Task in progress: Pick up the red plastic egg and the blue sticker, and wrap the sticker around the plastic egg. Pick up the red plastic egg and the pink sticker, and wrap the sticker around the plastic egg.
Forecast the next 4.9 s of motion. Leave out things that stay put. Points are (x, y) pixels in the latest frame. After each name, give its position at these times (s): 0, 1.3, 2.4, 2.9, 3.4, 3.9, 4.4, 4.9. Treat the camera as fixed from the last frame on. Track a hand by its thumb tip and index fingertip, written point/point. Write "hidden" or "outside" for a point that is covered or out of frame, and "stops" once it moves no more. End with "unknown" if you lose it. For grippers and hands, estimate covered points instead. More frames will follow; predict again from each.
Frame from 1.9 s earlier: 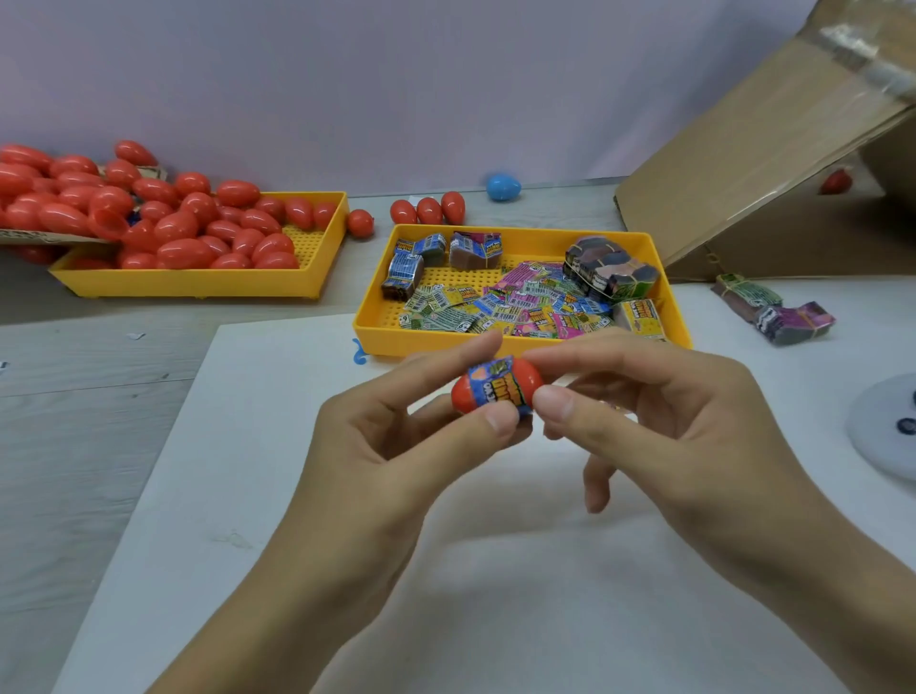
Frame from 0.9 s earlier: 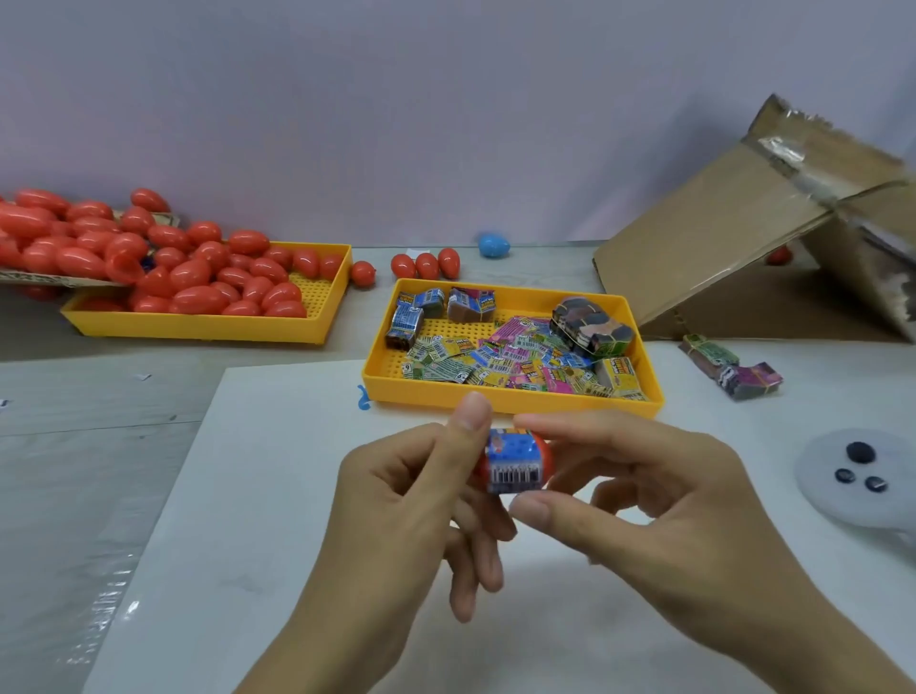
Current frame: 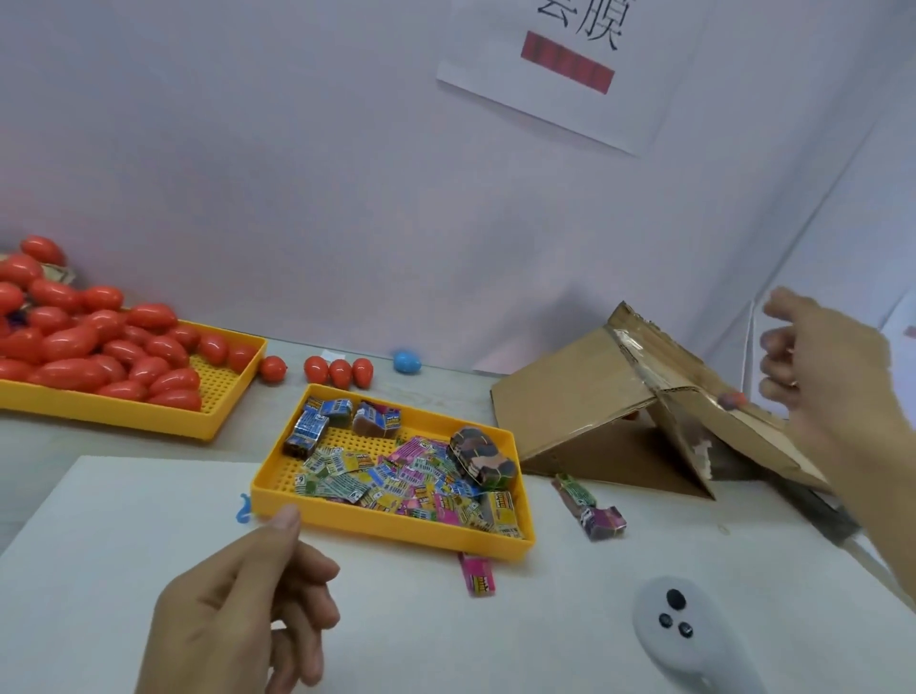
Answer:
red plastic egg: hidden hidden (396, 584) (385, 564) (381, 577) (386, 573) (385, 576) (379, 569)
left hand: (294, 509)/(334, 593) (104, 369)/(91, 370) (395, 584)/(365, 538) (378, 577)/(375, 556) (370, 552)/(379, 550) (381, 604)/(382, 533) (376, 574)/(376, 556) (374, 590)/(380, 536)
right hand: (777, 288)/(768, 304) (361, 583)/(358, 589) (421, 552)/(404, 588) (410, 573)/(394, 545) (394, 602)/(382, 541) (407, 565)/(385, 573) (391, 607)/(385, 530) (394, 596)/(390, 534)

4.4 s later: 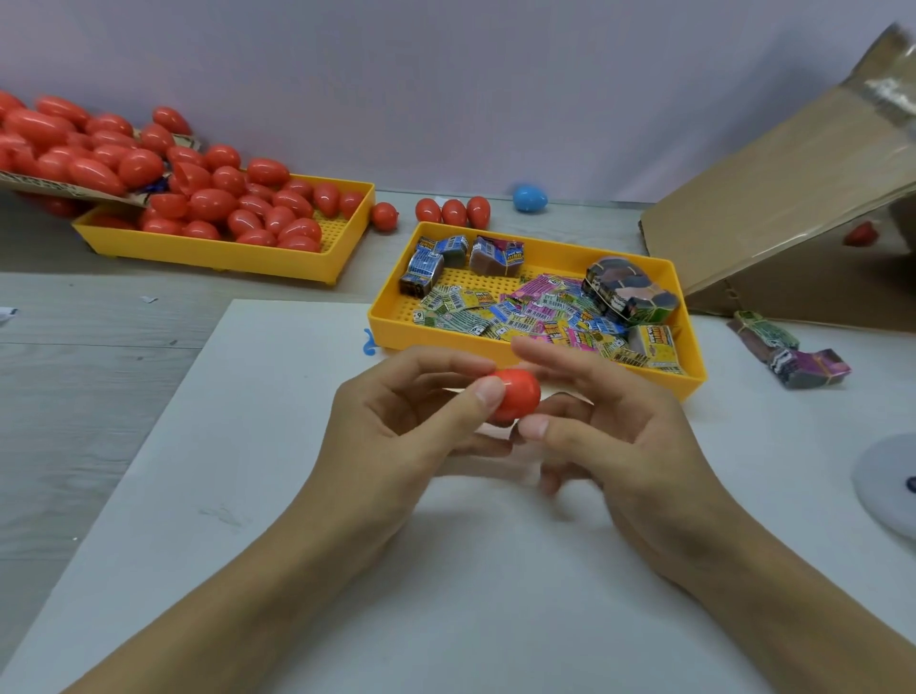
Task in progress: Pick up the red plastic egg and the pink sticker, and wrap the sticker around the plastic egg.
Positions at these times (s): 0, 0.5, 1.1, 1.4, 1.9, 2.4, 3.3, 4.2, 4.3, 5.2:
red plastic egg: (510, 395) (502, 386) (487, 373) (488, 382) (490, 384) (467, 389) (456, 421) (443, 410) stops
pink sticker sleeve: hidden hidden (618, 413) (620, 414) (595, 395) (563, 370) (523, 411) (533, 410) (521, 407) (526, 382)
left hand: (498, 389)/(497, 373) (496, 405)/(500, 353) (472, 384)/(483, 353) (482, 392)/(486, 360) (488, 393)/(489, 360) (447, 373)/(494, 368) (531, 423)/(522, 436) (508, 417)/(500, 432) (500, 426)/(497, 440) (509, 413)/(512, 410)
right hand: (520, 428)/(507, 347) (521, 415)/(513, 351) (625, 397)/(646, 430) (621, 354)/(635, 326) (575, 362)/(585, 359) (551, 412)/(554, 339) (538, 443)/(519, 347) (559, 422)/(528, 419) (556, 432)/(505, 413) (552, 468)/(488, 410)

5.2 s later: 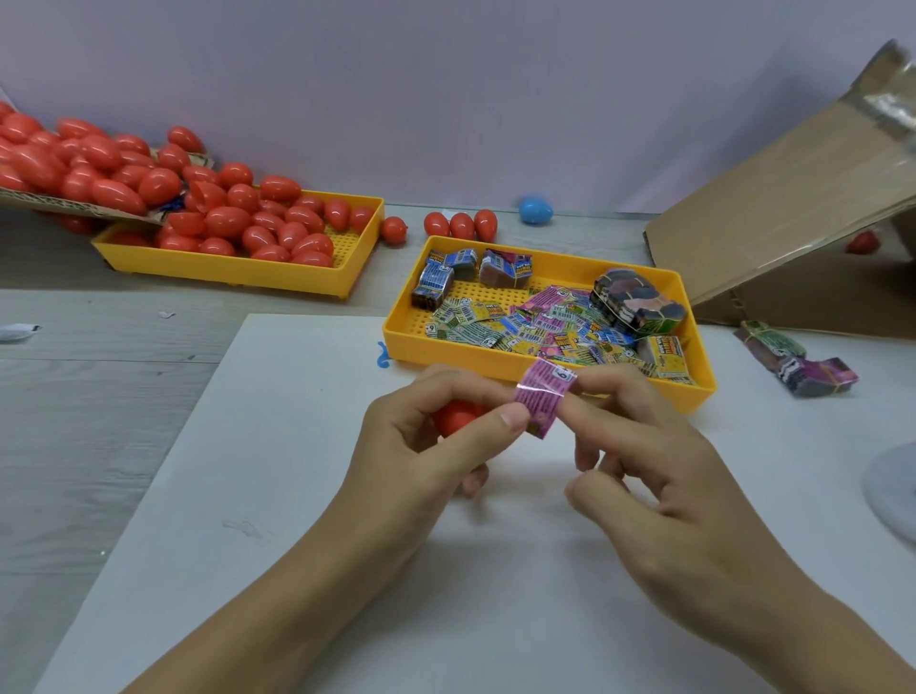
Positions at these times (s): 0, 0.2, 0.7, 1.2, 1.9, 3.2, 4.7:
red plastic egg: (458, 419) (445, 412) (466, 435) (472, 430) (444, 408) (470, 451) (510, 414)
pink sticker sleeve: (542, 395) (524, 415) (536, 487) (502, 497) (554, 433) (546, 447) (577, 413)
left hand: (528, 426)/(530, 423) (501, 437)/(495, 440) (530, 477)/(521, 484) (523, 493)/(517, 498) (451, 414)/(510, 365) (540, 465)/(537, 476) (532, 456)/(524, 370)
right hand: (569, 479)/(506, 422) (575, 466)/(528, 464) (542, 486)/(532, 471) (541, 542)/(532, 530) (576, 433)/(572, 448) (555, 440)/(532, 452) (594, 422)/(580, 420)

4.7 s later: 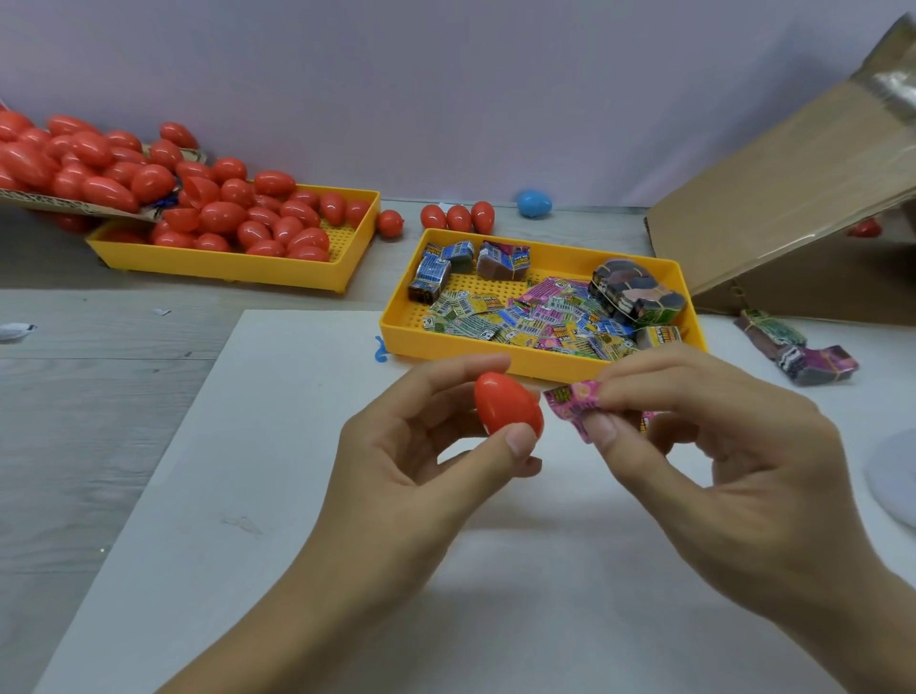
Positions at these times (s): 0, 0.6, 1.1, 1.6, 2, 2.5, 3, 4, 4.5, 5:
red plastic egg: (508, 406) (484, 430) (495, 436) (499, 441) (499, 436) (510, 437) (493, 425) (504, 401) (520, 418) (522, 424)
pink sticker sleeve: (575, 405) (545, 435) (538, 435) (531, 445) (541, 445) (545, 433) (539, 430) (548, 424) (565, 448) (576, 450)
left hand: (530, 448)/(521, 361) (468, 352)/(518, 428) (506, 382)/(523, 400) (501, 384)/(527, 398) (513, 435)/(521, 374) (502, 423)/(525, 379) (506, 431)/(510, 352) (502, 417)/(522, 351) (525, 434)/(535, 340) (538, 443)/(540, 348)
right hand: (593, 413)/(579, 411) (570, 447)/(553, 448) (561, 446)/(544, 450) (547, 460)/(539, 463) (558, 458)/(550, 459) (555, 451)/(551, 448) (552, 464)/(541, 435) (594, 437)/(576, 439) (566, 456)/(552, 419) (586, 447)/(585, 427)

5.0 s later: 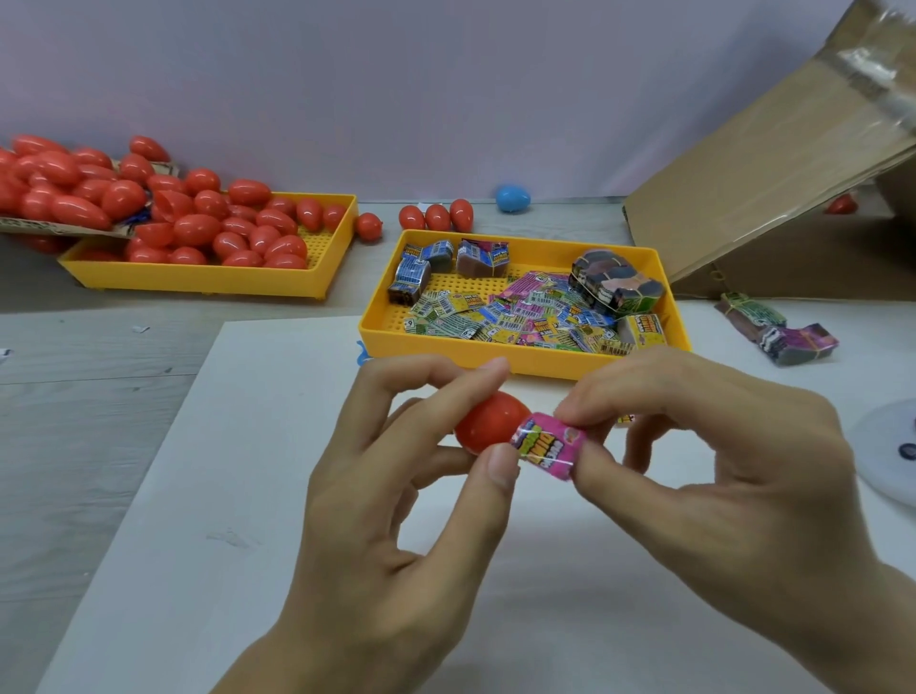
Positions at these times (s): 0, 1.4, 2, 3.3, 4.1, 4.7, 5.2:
red plastic egg: (492, 422) (494, 433) (500, 438) (486, 430) (484, 436) (488, 442) (488, 443)
pink sticker sleeve: (548, 445) (557, 458) (558, 455) (547, 445) (546, 464) stops
left hand: (509, 440)/(507, 346) (514, 455)/(503, 350) (523, 465)/(509, 352) (494, 436)/(510, 359) (491, 437)/(513, 363) (498, 445)/(521, 365) (511, 450)/(517, 362)
right hand: (560, 441)/(557, 422) (557, 452)/(557, 451) (563, 454)/(557, 450) (539, 447)/(533, 444) (550, 436)/(515, 429) (550, 444)/(525, 425) (533, 450)/(522, 423)

